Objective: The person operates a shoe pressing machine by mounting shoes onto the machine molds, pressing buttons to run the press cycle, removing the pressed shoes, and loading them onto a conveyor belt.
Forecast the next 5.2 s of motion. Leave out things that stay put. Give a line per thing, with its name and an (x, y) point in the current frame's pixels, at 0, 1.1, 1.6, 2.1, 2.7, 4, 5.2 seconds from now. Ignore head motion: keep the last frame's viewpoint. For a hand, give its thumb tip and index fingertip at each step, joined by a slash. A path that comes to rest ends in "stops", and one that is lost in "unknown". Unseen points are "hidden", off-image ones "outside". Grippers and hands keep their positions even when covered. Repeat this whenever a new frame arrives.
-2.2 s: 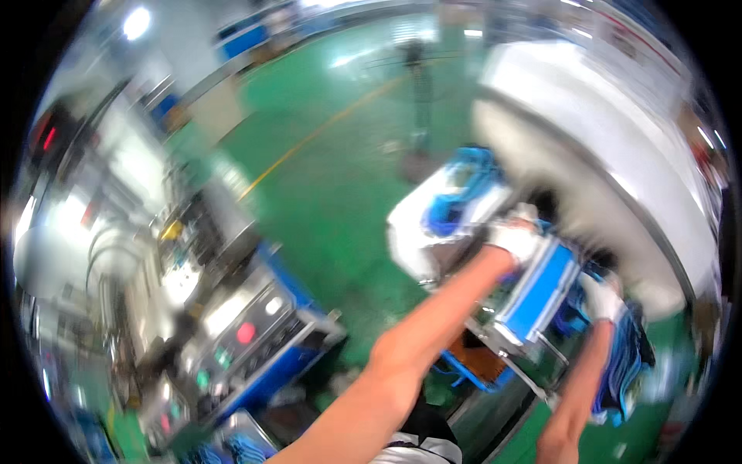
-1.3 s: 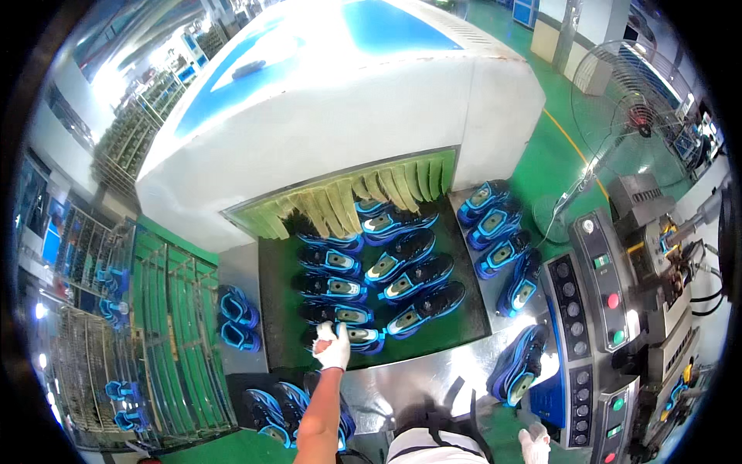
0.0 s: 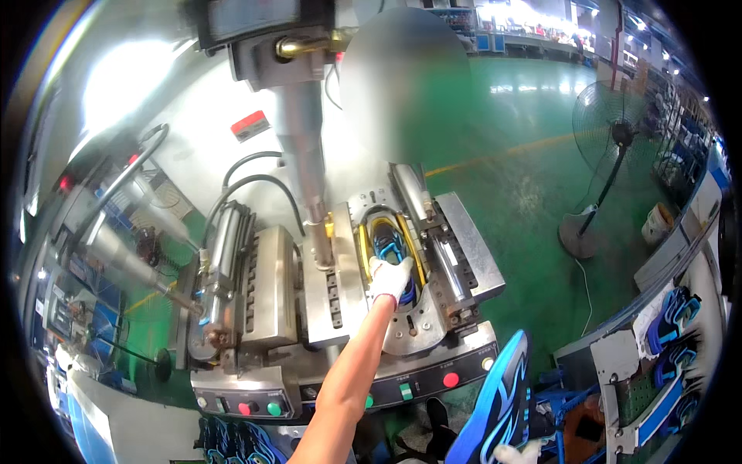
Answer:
black and blue sneaker: (495, 406) (408, 230) (376, 250) stops
black and blue sneaker: (391, 253) outside outside stops
black and blue sneaker: outside outside outside outside outside (414, 376) (332, 399)
black and blue sneaker: hidden (224, 266) (224, 266) (224, 266) (224, 266) (224, 266) (235, 298)
left hand: (413, 261)/(382, 260) outside outside outside outside outside (236, 309)/(208, 298)
right hand: (496, 445)/(510, 425) (407, 221)/(420, 207) (384, 389)/(362, 358) outside outside (472, 411)/(459, 392) (372, 451)/(379, 452)

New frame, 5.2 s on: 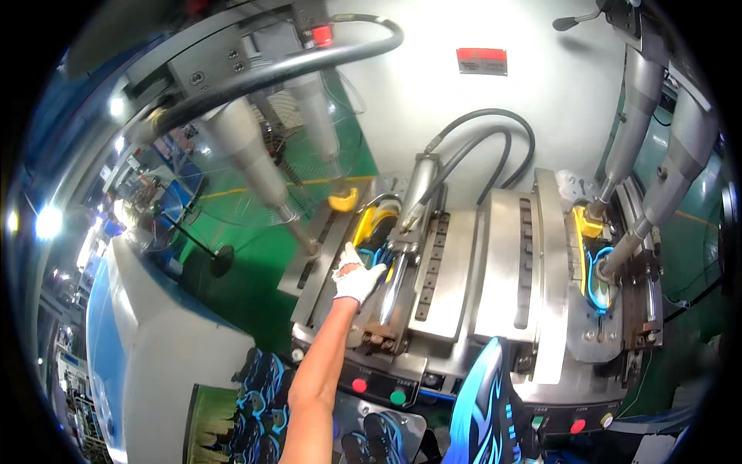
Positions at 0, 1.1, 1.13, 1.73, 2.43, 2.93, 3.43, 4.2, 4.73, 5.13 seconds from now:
black and blue sneaker: (357, 448) (357, 448) (357, 448) (357, 448) (368, 449) outside hidden hidden hidden hidden
black and blue sneaker: (483, 406) (378, 251) (372, 256) (305, 282) stops
black and blue sneaker: (373, 249) outside outside outside outside outside hidden hidden hidden hidden
left hand: (381, 266)/(349, 242) outside outside outside outside outside unknown
right hand: (491, 462)/(498, 463) (377, 247)/(384, 243) (380, 246)/(387, 242) (391, 375)/(382, 342) outside/(384, 445) outside unknown

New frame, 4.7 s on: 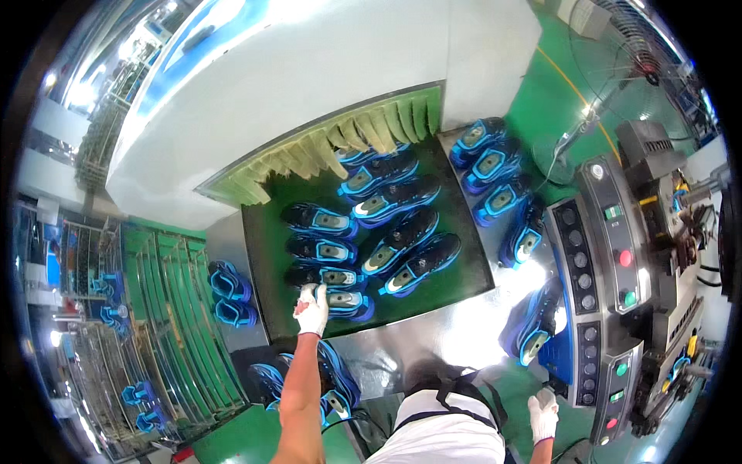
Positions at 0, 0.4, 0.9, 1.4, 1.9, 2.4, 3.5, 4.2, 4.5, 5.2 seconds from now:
black and blue sneaker: (677, 371) (677, 371) (677, 371) (667, 347) (660, 351) (462, 317) (506, 305) stops
black and blue sneaker: (334, 304) (410, 314) (635, 388) (585, 458) (658, 399) (664, 351) (687, 363) stops
black and blue sneaker: (421, 264) (421, 264) hidden hidden hidden hidden (446, 267) (609, 350) (635, 358) (626, 364)
left hand: (325, 288)/(317, 288) (374, 280)/(389, 288) (640, 420)/(654, 416) (662, 355)/(664, 332) (648, 363)/(647, 346) (461, 349)/(436, 338) (442, 283)/(422, 257) (593, 308)/(597, 282) (589, 307)/(593, 282) (530, 265)/(524, 243)
right hand: (532, 402)/(545, 391) (513, 381)/(527, 343) (599, 412)/(612, 395) outside (652, 411)/(645, 410) (668, 344)/(666, 351) (537, 369)/(556, 353) (596, 392)/(596, 368) (620, 391)/(617, 381) (614, 409)/(605, 417)

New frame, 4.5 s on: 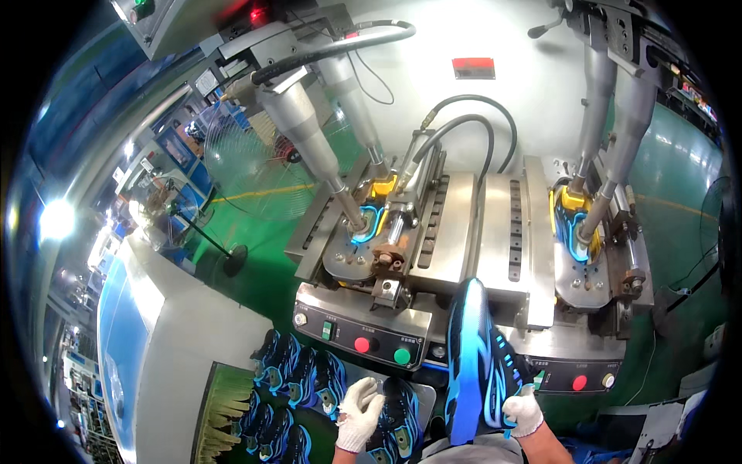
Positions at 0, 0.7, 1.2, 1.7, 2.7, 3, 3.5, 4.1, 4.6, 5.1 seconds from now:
black and blue sneaker: (376, 435) (376, 435) (376, 435) (376, 435) (376, 435) (376, 435) (376, 435) (365, 426) outside hidden
black and blue sneaker: (370, 220) (370, 220) (370, 220) (378, 222) (306, 426) (332, 451) (334, 452) (331, 448) (416, 463) hidden
black and blue sneaker: (481, 362) (493, 363) (465, 352) (464, 356) (397, 226) (392, 234) (364, 219) stops
left hand: (378, 399)/(367, 382) (326, 415)/(316, 405) (347, 306)/(343, 288) (384, 237)/(359, 216) outside/(297, 461) (358, 457)/(340, 459) (351, 450)/(344, 449) (357, 461)/(336, 453) outside/(405, 458) unknown
right hand: (502, 395)/(491, 391) (535, 394)/(529, 413) (477, 388)/(484, 400) (486, 399)/(488, 397) (385, 224)/(389, 224) (387, 217)/(392, 220) (416, 369)/(401, 340) (365, 439)/(382, 432) outside unknown

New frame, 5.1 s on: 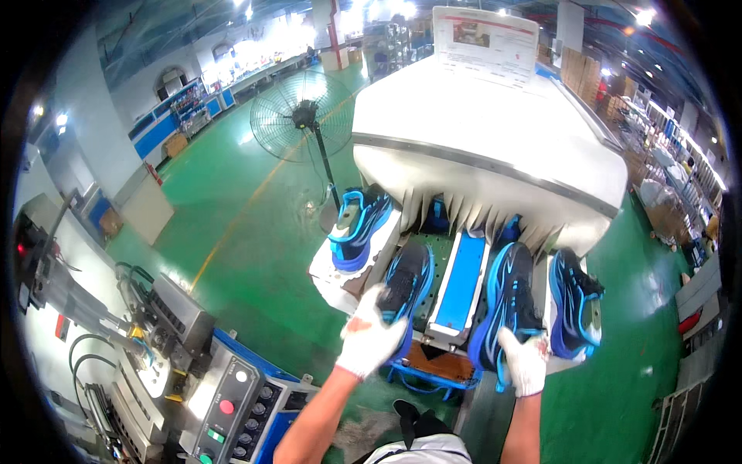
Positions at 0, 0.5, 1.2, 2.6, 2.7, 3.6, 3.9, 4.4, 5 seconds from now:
black and blue sneaker: (141, 346) hidden hidden (150, 375) (152, 379) outside outside stops
black and blue sneaker: hidden hidden outside (235, 424) (236, 416) (167, 343) (174, 336) (146, 415) (146, 415)
left hand: (401, 323)/(377, 292) (369, 358)/(344, 336) outside (160, 375)/(155, 389) (165, 372)/(159, 385) outside outside outside outside
right hand: (497, 338)/(516, 326) (413, 294)/(426, 271) outside/(292, 462) (269, 443)/(277, 437) (273, 441)/(282, 437) (171, 369)/(173, 361) (168, 337)/(168, 332) (241, 454)/(209, 452) outside

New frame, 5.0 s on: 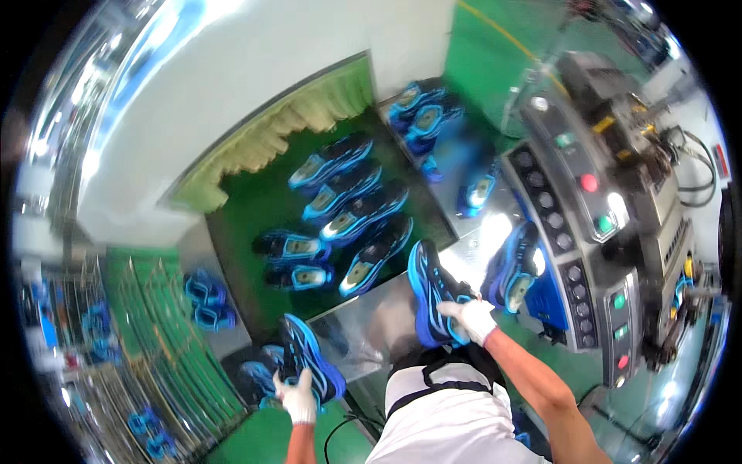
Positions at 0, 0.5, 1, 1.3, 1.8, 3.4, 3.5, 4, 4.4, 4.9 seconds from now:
black and blue sneaker: (438, 296) (530, 348) outside outside hidden hidden hidden hidden hidden hidden
black and blue sneaker: (666, 147) (666, 147) (666, 147) (666, 147) (666, 147) (575, 81) (567, 82) (507, 95) (369, 229) (354, 256)
black and blue sneaker: (308, 360) (533, 318) outside outside hidden hidden hidden hidden hidden hidden
black and blue sneaker: (377, 253) (377, 253) (377, 253) (377, 253) (377, 253) (571, 276) (570, 272) (573, 105) (582, 104) (573, 100)
left hand: (311, 360)/(283, 358) (487, 315)/(500, 276) outside outside (450, 274)/(441, 266) (576, 95)/(568, 66) (581, 87)/(570, 64) (489, 116)/(474, 79) (365, 256)/(342, 232) (364, 282)/(339, 267)
right hand: (447, 306)/(461, 298) (527, 372)/(523, 357) outside outside (542, 411)/(561, 405) (622, 277)/(607, 273) (617, 277)/(604, 276) (605, 110)/(601, 109) (579, 83)/(581, 86) (567, 84)/(570, 89)

